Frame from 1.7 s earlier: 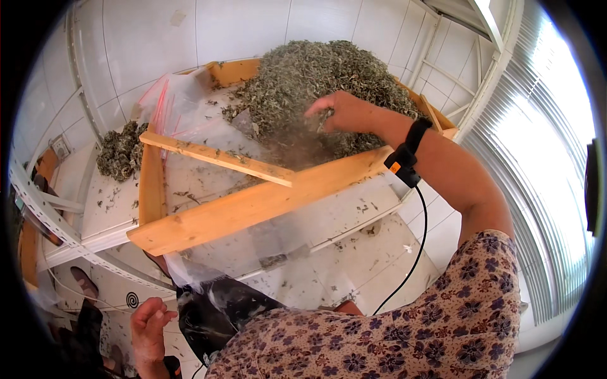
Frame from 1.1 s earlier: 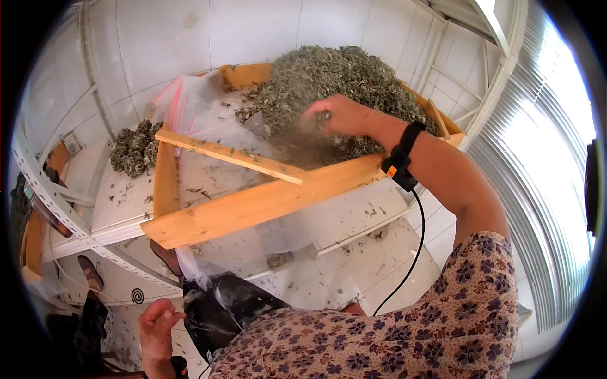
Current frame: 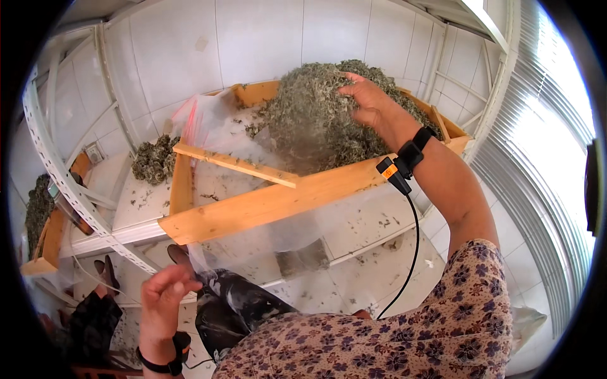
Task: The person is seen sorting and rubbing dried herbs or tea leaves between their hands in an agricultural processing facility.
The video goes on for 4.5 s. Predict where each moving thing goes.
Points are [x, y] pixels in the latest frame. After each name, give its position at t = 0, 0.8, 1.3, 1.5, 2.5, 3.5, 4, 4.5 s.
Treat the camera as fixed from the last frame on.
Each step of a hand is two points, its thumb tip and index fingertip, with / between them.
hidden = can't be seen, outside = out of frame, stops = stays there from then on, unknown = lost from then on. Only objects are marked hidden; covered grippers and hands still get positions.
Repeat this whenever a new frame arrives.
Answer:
clump of dried herbs: [341, 98] [270, 104] [256, 109] [253, 96] [263, 114] [233, 115] [217, 123] [191, 160]
left hand: [180, 282]/[183, 270] [244, 105]/[268, 95] [237, 99]/[262, 94] [240, 99]/[262, 94] [250, 107]/[265, 103] [218, 115]/[237, 109] [219, 121]/[233, 112] [177, 149]/[194, 136]
right hand: [332, 90]/[337, 74] [278, 100]/[266, 79] [265, 118]/[256, 108] [259, 111]/[256, 109] [264, 121]/[254, 101] [230, 115]/[215, 85] [225, 117]/[216, 99] [194, 172]/[173, 133]

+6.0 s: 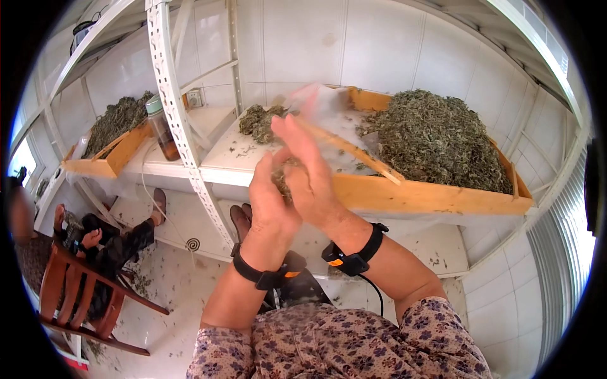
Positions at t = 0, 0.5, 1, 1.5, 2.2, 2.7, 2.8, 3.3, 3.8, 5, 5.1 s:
clump of dried herbs: [283, 180] [261, 193] [227, 206] [202, 227] [197, 243] [196, 248] [196, 250] [197, 252] [196, 253] [200, 250] [200, 250]
left hand: [267, 154]/[293, 147] [249, 178]/[263, 171] [211, 198]/[226, 186] [205, 213]/[208, 197] [182, 230]/[185, 217] [184, 236]/[185, 225] [184, 237]/[188, 227] [183, 239]/[189, 227] [183, 240]/[189, 230] [180, 234]/[190, 232] [181, 234]/[191, 232]
right hand: [296, 167]/[290, 119] [262, 192]/[249, 147] [217, 213]/[217, 158] [179, 253]/[173, 180] [178, 217]/[180, 191] [177, 215]/[175, 190] [175, 212]/[173, 188] [179, 223]/[175, 202] [177, 218]/[174, 193] [173, 210]/[171, 186] [172, 209]/[171, 185]

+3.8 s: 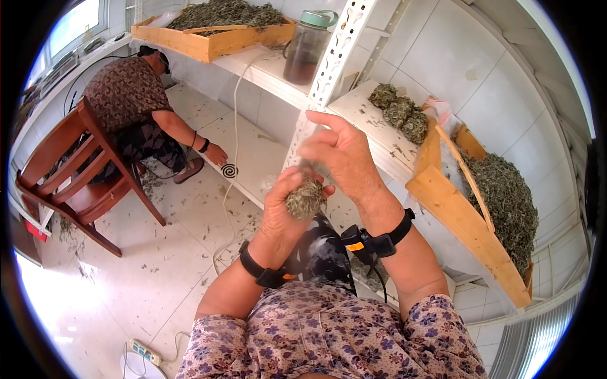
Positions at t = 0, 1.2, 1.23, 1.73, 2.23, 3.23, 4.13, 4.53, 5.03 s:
clump of dried herbs: [304, 198] [309, 196] [309, 196] [314, 199] [315, 191] [337, 196] [326, 202] [329, 205] [332, 209]
left hand: [298, 176]/[308, 169] [292, 167]/[309, 171] [291, 167]/[309, 171] [300, 168]/[317, 168] [308, 169]/[323, 165] [331, 180]/[347, 174] [324, 176]/[342, 172] [322, 184]/[338, 175] [331, 170]/[353, 166]
right hand: [308, 149]/[309, 119] [316, 139]/[315, 111] [316, 137]/[316, 110] [280, 142]/[266, 114] [311, 184]/[300, 162] [332, 197]/[326, 169] [331, 209]/[324, 185] [330, 192]/[327, 169] [336, 197]/[341, 164]

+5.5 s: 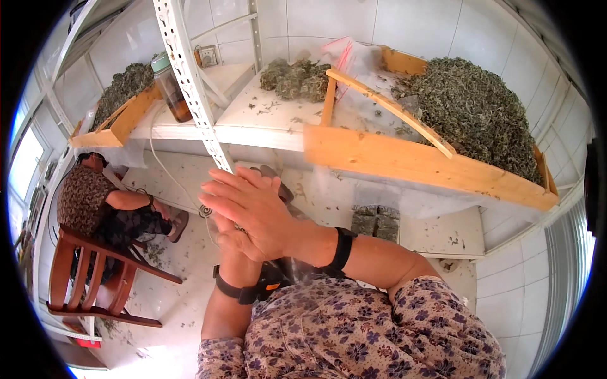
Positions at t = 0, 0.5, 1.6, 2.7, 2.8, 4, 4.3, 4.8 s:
clump of dried herbs: [239, 227] hidden hidden [244, 167] [247, 166] [261, 93] [258, 96] [264, 95]
left hand: [223, 183]/[242, 163] [252, 188]/[254, 156] [236, 195]/[250, 180] [234, 152]/[247, 149] [236, 152]/[250, 151] [261, 94]/[258, 96] [255, 87]/[249, 85] [256, 103]/[245, 88]
right hand: [226, 227]/[206, 201] [240, 221]/[222, 200] [240, 213]/[220, 197] [257, 187]/[246, 167] [258, 186]/[248, 169] [283, 232]/[272, 216] [282, 237]/[271, 221] [340, 266]/[325, 253]

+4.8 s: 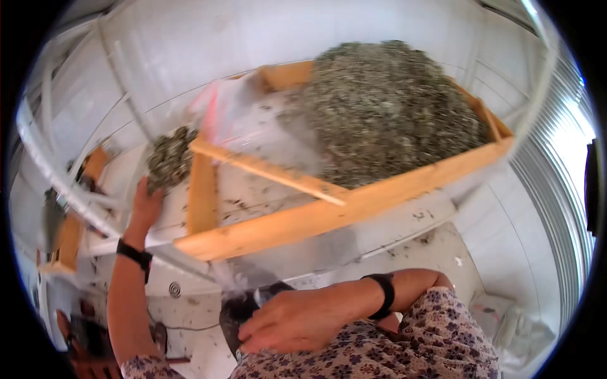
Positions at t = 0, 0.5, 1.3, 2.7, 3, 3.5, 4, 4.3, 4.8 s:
left hand: [158, 190]/[145, 177] [139, 214]/[124, 199] [159, 264]/[147, 249] [152, 281]/[145, 271] [151, 282]/[145, 273] [149, 284]/[145, 275] [151, 285]/[147, 276] [153, 286]/[149, 278] [154, 288]/[151, 278]
right hand: [277, 348]/[254, 346] [409, 150]/[396, 125] [364, 181]/[336, 157] [391, 171]/[364, 143] [378, 185]/[352, 173] [414, 170]/[399, 160] [405, 151]/[390, 138] [415, 166]/[402, 154] [405, 141]/[393, 120]

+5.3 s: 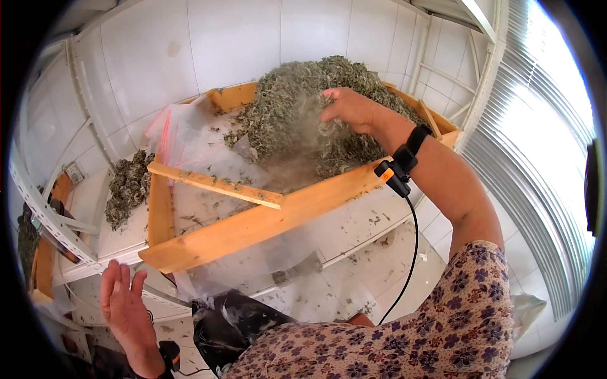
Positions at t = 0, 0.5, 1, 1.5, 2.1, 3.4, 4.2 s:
clump of dried herbs: [321, 109] [317, 113] [317, 101] [261, 113] [234, 102] [227, 104] [223, 110]
left hand: [116, 287]/[112, 264] [187, 203]/[195, 182] [243, 141]/[236, 146] [238, 105]/[259, 96] [231, 106]/[250, 103] [218, 104]/[242, 101] [216, 104]/[240, 100]
right hand: [319, 123]/[314, 105] [315, 120]/[310, 100] [315, 109]/[320, 89] [262, 101]/[254, 95] [242, 102]/[233, 110] [239, 109]/[230, 99] [236, 113]/[219, 99]

